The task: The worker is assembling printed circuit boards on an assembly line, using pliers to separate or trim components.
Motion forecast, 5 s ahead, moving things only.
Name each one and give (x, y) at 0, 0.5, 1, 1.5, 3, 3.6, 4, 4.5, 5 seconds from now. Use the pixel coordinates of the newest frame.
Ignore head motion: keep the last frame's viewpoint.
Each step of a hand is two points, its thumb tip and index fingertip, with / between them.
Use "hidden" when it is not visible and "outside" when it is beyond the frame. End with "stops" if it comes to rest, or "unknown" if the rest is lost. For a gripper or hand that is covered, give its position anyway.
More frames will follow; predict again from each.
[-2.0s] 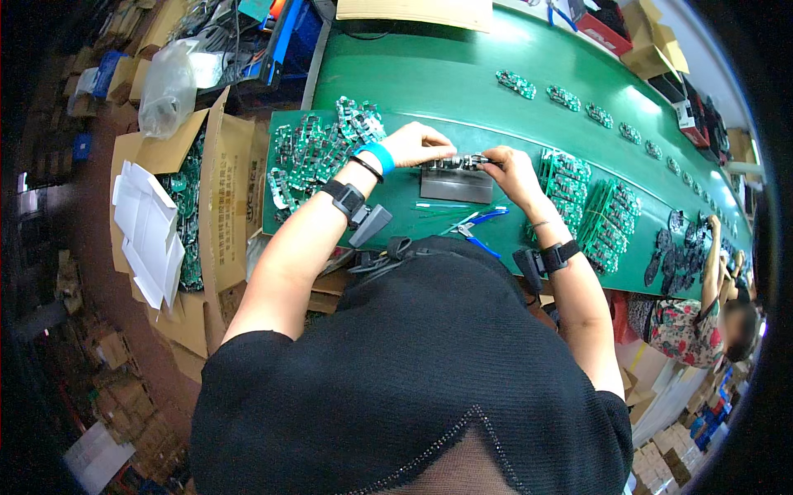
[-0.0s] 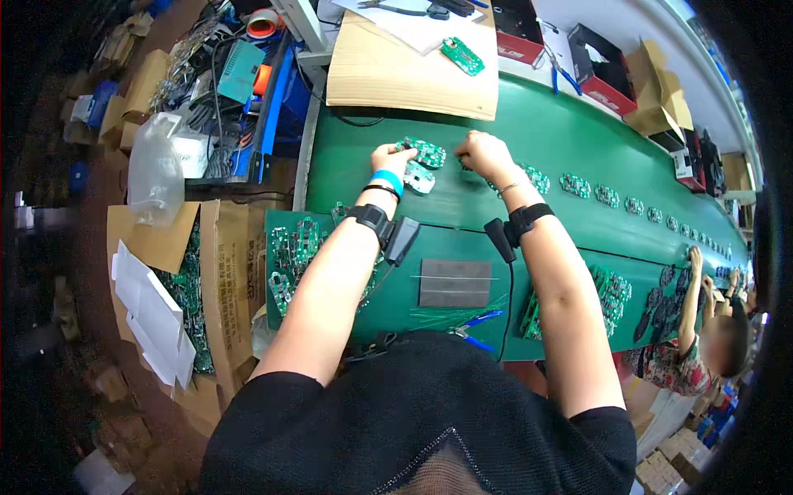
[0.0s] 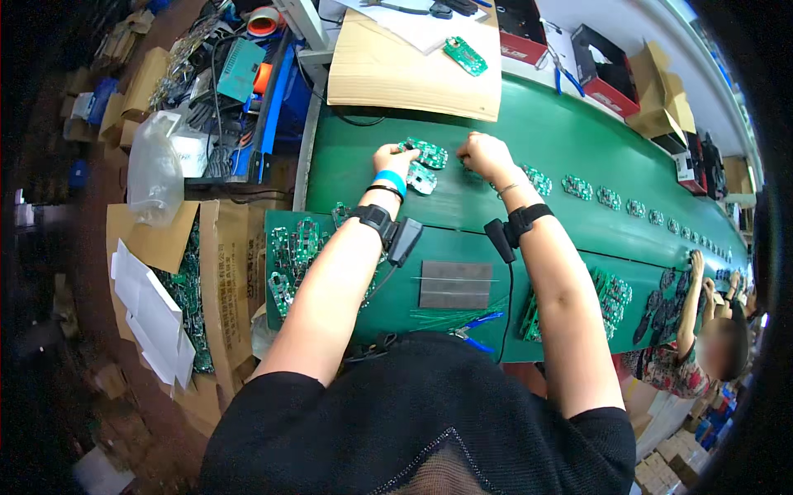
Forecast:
blue-handled cutting pliers: (470, 332) (470, 332) (470, 332) (470, 332) (470, 332) (470, 332) (470, 332) (478, 313) (533, 293)
green four-board circuit panel: (555, 282) (555, 282) (555, 282) (555, 282) (555, 282) (554, 271) (440, 268) (420, 284) (427, 276)
small green circuit board: (421, 179) (368, 151) (341, 163) (397, 279) stops
small green circuit board: (428, 153) (441, 166) stops
small green circuit board: (472, 165) (476, 186) (501, 174) stops
left hand: (414, 152)/(404, 147) (357, 135)/(348, 138) (351, 144)/(342, 137) (369, 222)/(371, 203) (377, 222)/(375, 202) (462, 262)/(468, 257) (413, 232)/(450, 236) (382, 261)/(416, 260) (386, 252)/(430, 248)
right hand: (466, 159)/(459, 156) (463, 181)/(453, 173) (372, 247)/(369, 230) (379, 249)/(383, 217) (487, 294)/(494, 278) (534, 289)/(557, 259) (491, 307)/(485, 285) (492, 324)/(490, 292) (526, 314)/(524, 269)

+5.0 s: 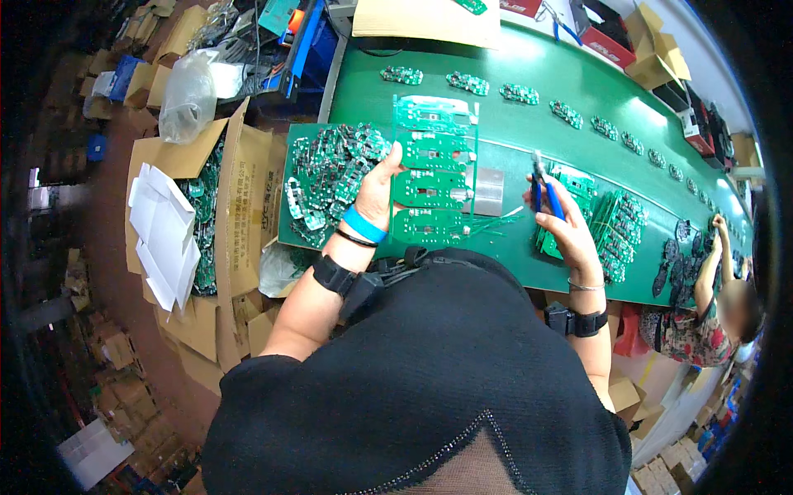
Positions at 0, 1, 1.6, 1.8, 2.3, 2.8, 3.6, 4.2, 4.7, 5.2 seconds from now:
blue-handled cutting pliers: (543, 189) (502, 153) (495, 150) (493, 148) (525, 137) (511, 155) (519, 153) (478, 159) stops
green four-board circuit panel: (435, 170) (446, 179) (445, 178) (443, 176) (442, 174) (404, 169) (426, 161) (438, 154) stops
left hand: (395, 143)/(438, 146) (421, 160)/(439, 140) (418, 158)/(437, 138) (415, 156)/(432, 136) (405, 153)/(425, 138) (363, 139)/(416, 130) (379, 134)/(412, 123) (409, 130)/(426, 111) stops
right hand: (537, 219)/(531, 177) (513, 183)/(515, 132) (511, 180)/(510, 136) (506, 177)/(508, 134) (524, 163)/(534, 123) (517, 181)/(522, 143) (525, 184)/(534, 135) (499, 189)/(496, 136) stops

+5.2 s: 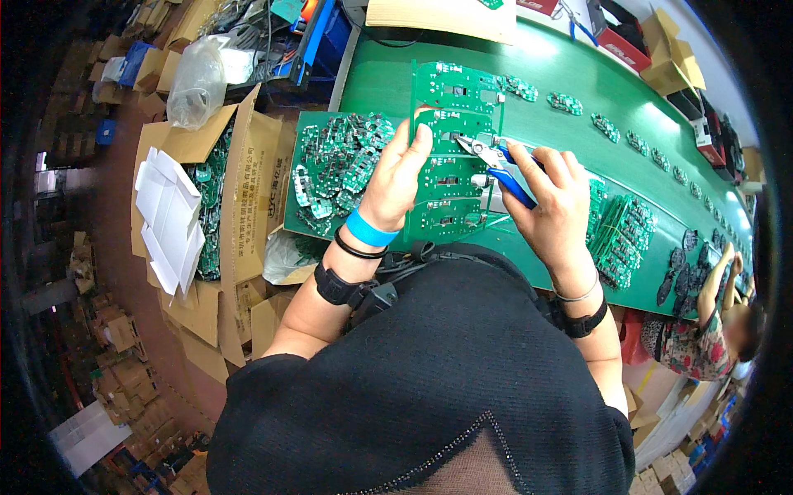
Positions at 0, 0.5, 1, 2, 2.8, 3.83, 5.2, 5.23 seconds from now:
blue-handled cutting pliers: (496, 160) (518, 157) (496, 156) (528, 146) (500, 151) (474, 172) (462, 169) (462, 168)
green four-board circuit panel: (454, 151) (434, 159) (442, 153) (422, 154) (410, 146) (432, 131) (415, 128) (415, 128)
left hand: (426, 125)/(445, 108) (389, 127)/(437, 125) (408, 123)/(429, 105) (379, 122)/(425, 116) (373, 113)/(432, 107) (396, 96)/(421, 88) (379, 93)/(407, 84) (378, 92)/(406, 84)
right hand: (512, 191)/(512, 141) (529, 181)/(537, 143) (515, 184)/(519, 134) (533, 174)/(543, 136) (512, 179)/(522, 135) (497, 199)/(490, 145) (482, 196)/(474, 142) (481, 196)/(473, 141)

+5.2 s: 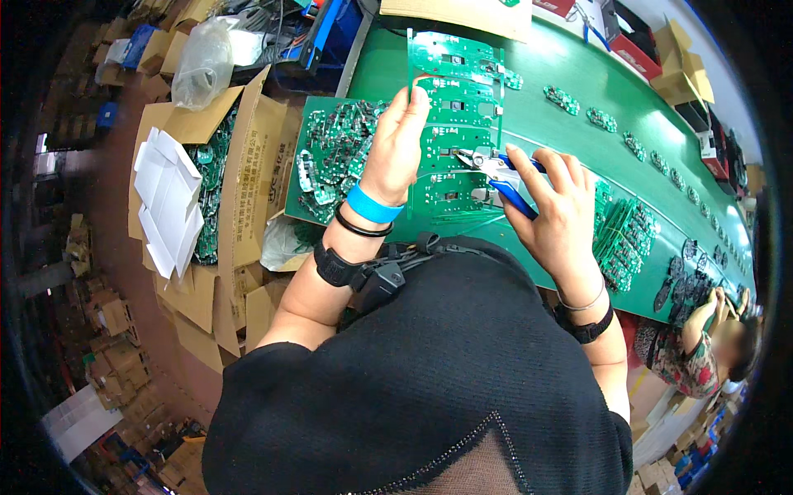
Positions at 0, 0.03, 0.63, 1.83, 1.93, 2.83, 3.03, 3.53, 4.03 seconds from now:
blue-handled cutting pliers: (498, 172) (498, 172) (542, 145) (479, 185) (476, 186) (466, 181) (493, 161) (481, 141) (477, 229)
green four-board circuit panel: (455, 126) (454, 126) (436, 129) (435, 109) (434, 109) (419, 102) (413, 108) (402, 141) (389, 143)
left hand: (420, 86)/(448, 80) (420, 86)/(447, 80) (386, 94)/(439, 98) (394, 70)/(426, 69) (394, 70)/(426, 69) (373, 67)/(407, 59) (365, 75)/(397, 68) (371, 106)/(430, 109) (365, 113)/(410, 123)
right hand: (514, 201)/(513, 146) (514, 201)/(513, 146) (544, 173)/(558, 136) (507, 213)/(499, 160) (505, 213)/(495, 161) (494, 213)/(483, 159) (510, 188)/(514, 145) (494, 169)/(502, 131) (488, 247)/(491, 215)

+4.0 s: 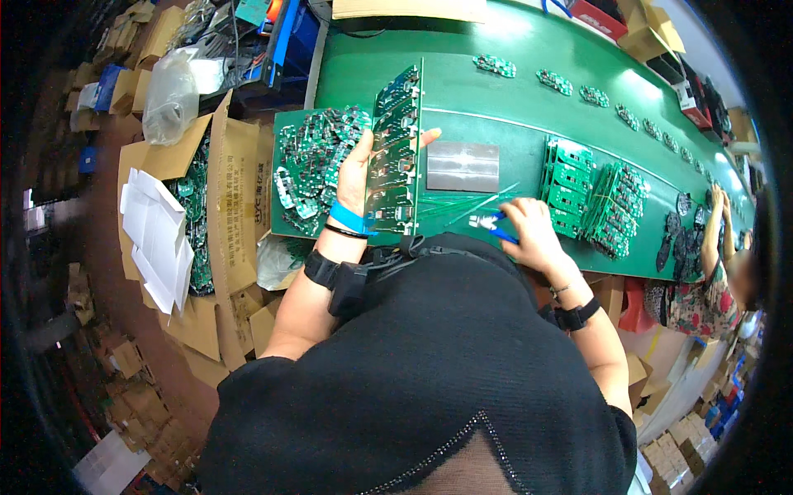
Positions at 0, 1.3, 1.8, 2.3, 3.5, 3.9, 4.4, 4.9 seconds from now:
green four-board circuit panel: (396, 151) (468, 139) (472, 146) (471, 149) (462, 121) (444, 143) (498, 114) (452, 136)
left hand: (366, 122)/(416, 127) (460, 140)/(466, 127) (467, 143)/(474, 137) (466, 148)/(474, 140) (455, 104)/(454, 103) (447, 116)/(449, 120) (415, 157)/(412, 151) (441, 136)/(421, 127)
right hand: (506, 239)/(504, 207) (478, 210)/(481, 207) (478, 205)/(479, 204) (474, 196)/(476, 197) (501, 135)/(500, 137) (490, 161)/(482, 129) (525, 133)/(526, 121) (483, 142)/(490, 138)

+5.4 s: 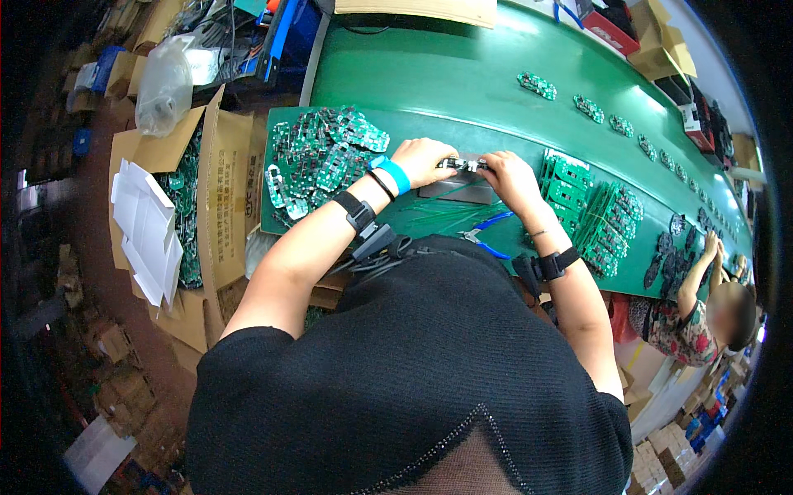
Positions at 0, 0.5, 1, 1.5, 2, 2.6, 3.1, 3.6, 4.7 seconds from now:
green four-board circuit panel: (456, 163) (455, 144) hidden hidden hidden hidden hidden hidden hidden
green four-board circuit panel: (566, 189) (566, 189) (566, 189) (566, 189) (566, 189) (566, 189) (566, 189) (566, 189) (559, 206)
small green circuit board: hidden hidden (405, 135) (394, 89) (430, 96) (370, 68) (379, 60) stops
small green circuit board: hidden hidden (424, 122) (408, 62) (437, 66) (448, 66) stops
small green circuit board: hidden hidden (519, 150) (502, 81) (484, 82) (507, 83) stops
left hand: (454, 173)/(455, 159) (453, 133)/(454, 113) (417, 110)/(413, 97) (394, 58)/(379, 52) (423, 61)/(403, 57) (360, 57)/(350, 52) (404, 126)/(398, 114) (325, 141)/(319, 124) (351, 125)/(356, 116)
right hand: (480, 171)/(484, 164) (474, 131)/(481, 121) (513, 126)/(513, 115) (498, 71)/(494, 62) (488, 76)/(482, 76) (467, 176)/(467, 174) (464, 184)/(474, 184) (483, 175)/(481, 169) (541, 211)/(587, 192)

